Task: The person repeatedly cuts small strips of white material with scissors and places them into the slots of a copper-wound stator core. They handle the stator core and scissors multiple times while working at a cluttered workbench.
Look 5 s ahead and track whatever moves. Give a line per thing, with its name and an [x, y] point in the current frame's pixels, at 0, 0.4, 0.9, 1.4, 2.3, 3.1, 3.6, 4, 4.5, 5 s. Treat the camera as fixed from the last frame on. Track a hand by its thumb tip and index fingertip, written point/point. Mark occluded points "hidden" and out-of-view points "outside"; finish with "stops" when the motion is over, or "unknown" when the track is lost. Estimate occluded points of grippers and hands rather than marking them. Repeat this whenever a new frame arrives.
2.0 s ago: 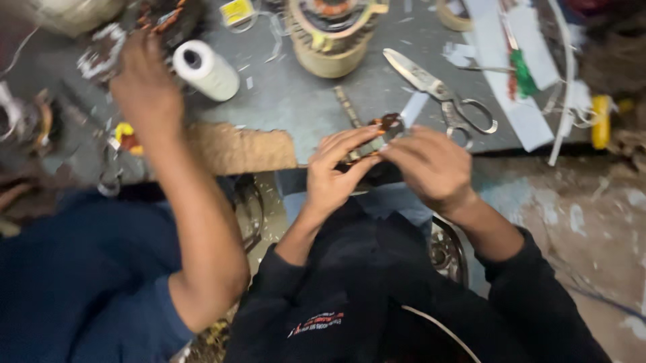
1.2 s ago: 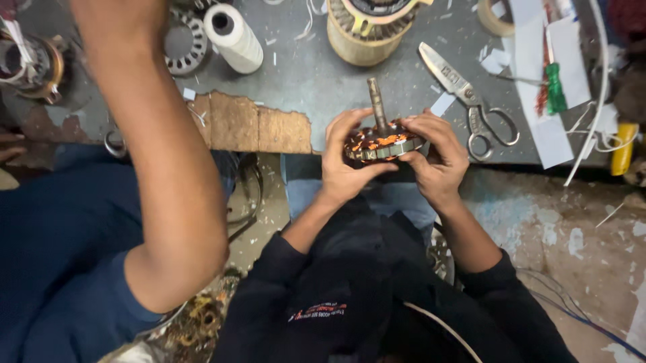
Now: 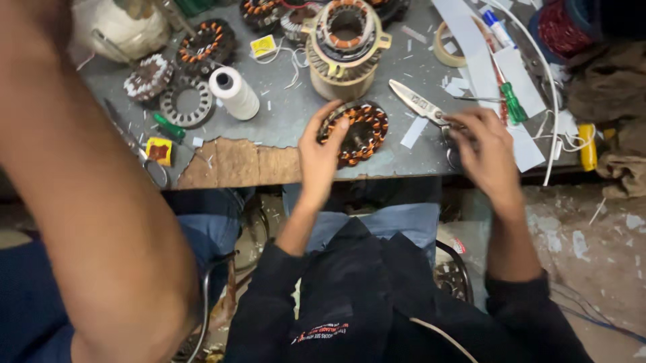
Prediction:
copper-wound stator core with shaft: [354, 132] [355, 132] [355, 132] [355, 132] [355, 132] [355, 132] [358, 129] [372, 151] stops
large silver scissors: [440, 117] [444, 118] [464, 199] [422, 203] [422, 206] [443, 117] stops
white insulation strip: [414, 132] [417, 130] [432, 148] [429, 154] [433, 124] stops
small white insulation piece: hidden hidden hidden hidden [405, 160] [408, 180] [397, 167] [387, 154] stops
left hand: [348, 128]/[334, 109] [410, 182]/[413, 152] [402, 161]/[401, 150] [408, 162]/[403, 144] [407, 164]/[401, 143] [403, 180]/[405, 170] [356, 126]/[342, 99] [373, 170]/[367, 139] [374, 167]/[373, 142] [381, 166]/[380, 143]
right hand: [448, 138]/[442, 118] [464, 156]/[457, 119] [441, 233]/[464, 194] [412, 240]/[424, 199] [409, 238]/[422, 196] [424, 181]/[424, 166] [426, 159]/[430, 148] [391, 161]/[390, 157] [391, 157]/[391, 156] [390, 165]/[388, 160]

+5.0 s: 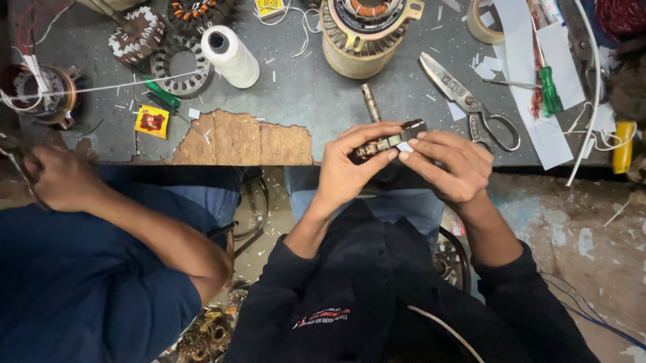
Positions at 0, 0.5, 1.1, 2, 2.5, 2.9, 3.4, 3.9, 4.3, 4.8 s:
copper-wound stator core with shaft: [387, 142] [388, 146] [389, 148] [389, 169] [384, 145] [380, 139] [365, 121] [363, 115] stops
large silver scissors: [469, 103] [469, 103] [469, 103] [469, 103] [469, 103] [469, 103] [469, 103] [472, 105] [533, 127] [427, 205]
white insulation strip: [456, 110] [456, 110] [456, 110] [456, 110] [456, 110] [456, 110] [456, 110] [456, 110] [439, 146] [436, 139]
small white insulation piece: [405, 147] [404, 149] [407, 153] [397, 173] hidden hidden hidden hidden hidden hidden
left hand: [394, 154]/[396, 129] [395, 160]/[396, 133] [394, 167]/[397, 137] [404, 188]/[396, 160] [388, 154]/[365, 115] [382, 160]/[378, 127] [364, 121]/[360, 99] [437, 161]/[438, 130] [432, 171]/[454, 157] [412, 146]/[411, 131]
right hand: [405, 155]/[404, 151] [407, 160]/[400, 151] [416, 166]/[406, 155] [396, 176]/[407, 153] [397, 150]/[413, 125] [403, 140]/[400, 138] [398, 128]/[383, 115] [483, 152]/[487, 113] [506, 150]/[545, 109] [416, 244]/[430, 196]

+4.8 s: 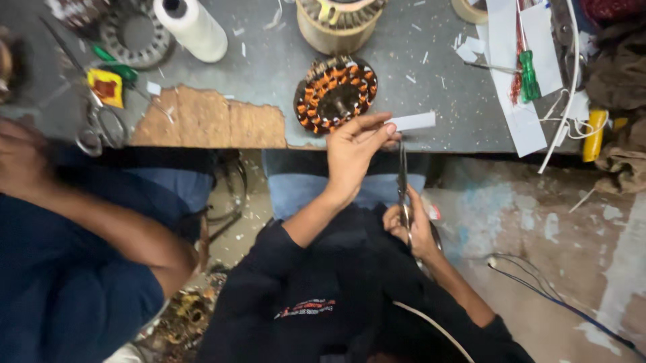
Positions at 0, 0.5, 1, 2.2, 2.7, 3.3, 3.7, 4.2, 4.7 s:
copper-wound stator core with shaft: [336, 96] [336, 96] [336, 96] [336, 96] [355, 118] [359, 124] [361, 126] [363, 128] [365, 129]
large silver scissors: [403, 190] [401, 177] [402, 179] [438, 79] stops
white insulation strip: [412, 122] [404, 91] stops
small white insulation piece: hidden [395, 125] [394, 127] hidden [375, 123] [374, 129] [377, 131] stops
left hand: [388, 129]/[387, 113] [396, 131]/[396, 115] [394, 132]/[391, 106] [341, 90]/[309, 57] [355, 137]/[350, 101] [361, 139]/[362, 111] [365, 140]/[367, 113] [365, 143]/[365, 113] [367, 148]/[368, 116]
right hand: [390, 228]/[406, 181] [386, 207]/[405, 166] [388, 214]/[407, 166] [440, 129]/[443, 119] [378, 132]/[379, 129] [377, 135]/[375, 133] [377, 140]/[374, 137] [381, 142]/[373, 130] [391, 148]/[379, 137]

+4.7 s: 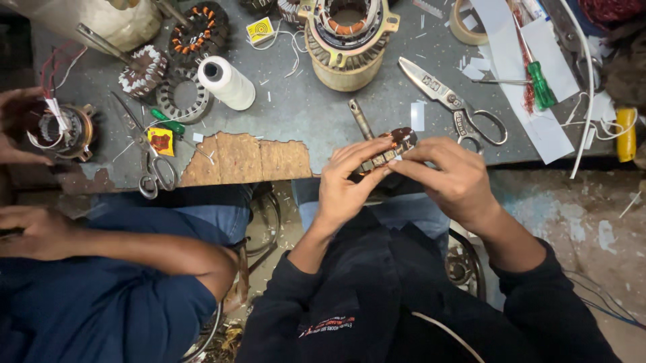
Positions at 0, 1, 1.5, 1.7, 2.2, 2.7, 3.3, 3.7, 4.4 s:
copper-wound stator core with shaft: [384, 153] [379, 169] [371, 145] [373, 147] [353, 125] stops
large silver scissors: [452, 102] [452, 102] [452, 102] [452, 102] [452, 102] [466, 105] [433, 207] [429, 196] [430, 199]
white insulation strip: [418, 116] [418, 116] [418, 116] [418, 116] [418, 116] [418, 131] [427, 146] [436, 130] [454, 98]
small white insulation piece: [398, 157] [387, 170] hidden hidden hidden hidden hidden hidden hidden
left hand: [388, 170]/[385, 141] [389, 184]/[368, 153] [375, 164]/[365, 134] [376, 160]/[371, 136] [342, 113]/[333, 94] [415, 171]/[422, 144] [413, 152]/[409, 135] [420, 154]/[417, 136] [415, 157]/[409, 128]
right hand: [411, 168]/[397, 159] [386, 174]/[394, 150] [397, 142]/[392, 140] [398, 146]/[391, 146] [435, 112]/[425, 96] [482, 142]/[488, 97] [420, 243]/[434, 193] [413, 229]/[429, 187] [420, 228]/[433, 183]

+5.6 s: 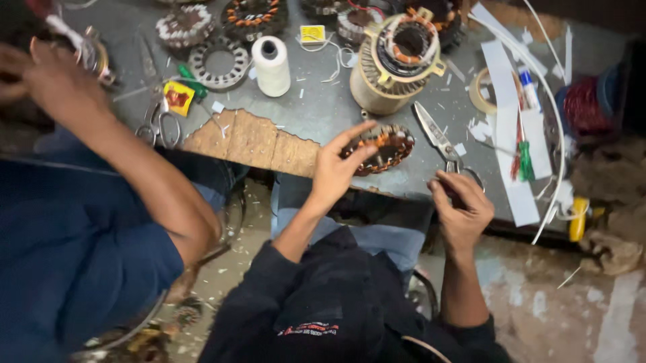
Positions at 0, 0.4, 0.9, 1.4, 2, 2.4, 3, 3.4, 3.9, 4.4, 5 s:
copper-wound stator core with shaft: [378, 148] [387, 169] [389, 171] [394, 170] [397, 170] [396, 174] [391, 186] [391, 189] [388, 170] [384, 157] [380, 147]
small white insulation piece: hidden [404, 175] [402, 179] [405, 178] [405, 177] [407, 182] [395, 199] [394, 193] hidden hidden hidden
left hand: [376, 150]/[375, 124] [383, 186]/[387, 155] [386, 187]/[392, 163] [392, 185]/[397, 163] [393, 187]/[399, 164] [392, 191]/[400, 167] [395, 208]/[393, 180] [394, 212]/[390, 184] [383, 186]/[384, 157] [382, 169]/[382, 147] [420, 207]/[418, 195]
right hand: [434, 183]/[442, 173] [401, 183]/[406, 179] [403, 183]/[406, 179] [404, 187]/[403, 182] [407, 189]/[404, 178] [413, 198]/[404, 184] [392, 195]/[403, 174] [392, 199]/[403, 180] [405, 173]/[407, 171] [409, 170]/[399, 159] [458, 199]/[468, 163]

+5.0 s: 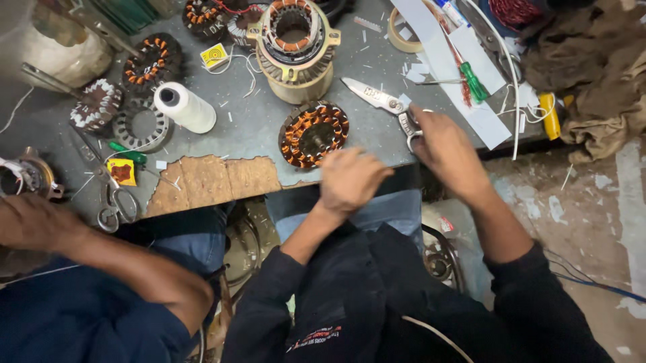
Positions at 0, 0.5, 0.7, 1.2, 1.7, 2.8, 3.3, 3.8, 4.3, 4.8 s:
copper-wound stator core with shaft: [314, 134] [314, 134] [314, 134] [314, 134] [314, 134] [314, 134] [314, 134] [332, 147] [335, 151] [337, 150]
large silver scissors: [396, 106] [481, 126] [460, 151] [396, 203] [403, 192] [400, 97] stops
white insulation strip: [405, 100] [396, 139] [399, 163] [376, 150] [374, 103] stops
small white insulation piece: hidden hidden hidden hidden [381, 148] [376, 164] [402, 150] [364, 148] [350, 155] [351, 153]
left hand: [387, 168]/[379, 157] [391, 172]/[396, 148] [389, 175]/[395, 161] [374, 154]/[371, 139] [376, 151]/[377, 138] [374, 165]/[376, 156] [327, 147]/[302, 131] [339, 163]/[325, 132] [341, 168]/[334, 141] [346, 163]/[341, 142]
right hand: [420, 143]/[414, 105] [458, 152]/[484, 124] [437, 182]/[454, 154] [395, 243]/[397, 194] [394, 224]/[402, 185] [413, 131]/[411, 101] [407, 141]/[407, 137] [370, 149]/[370, 148] [355, 157]/[352, 155] [359, 161]/[350, 156]

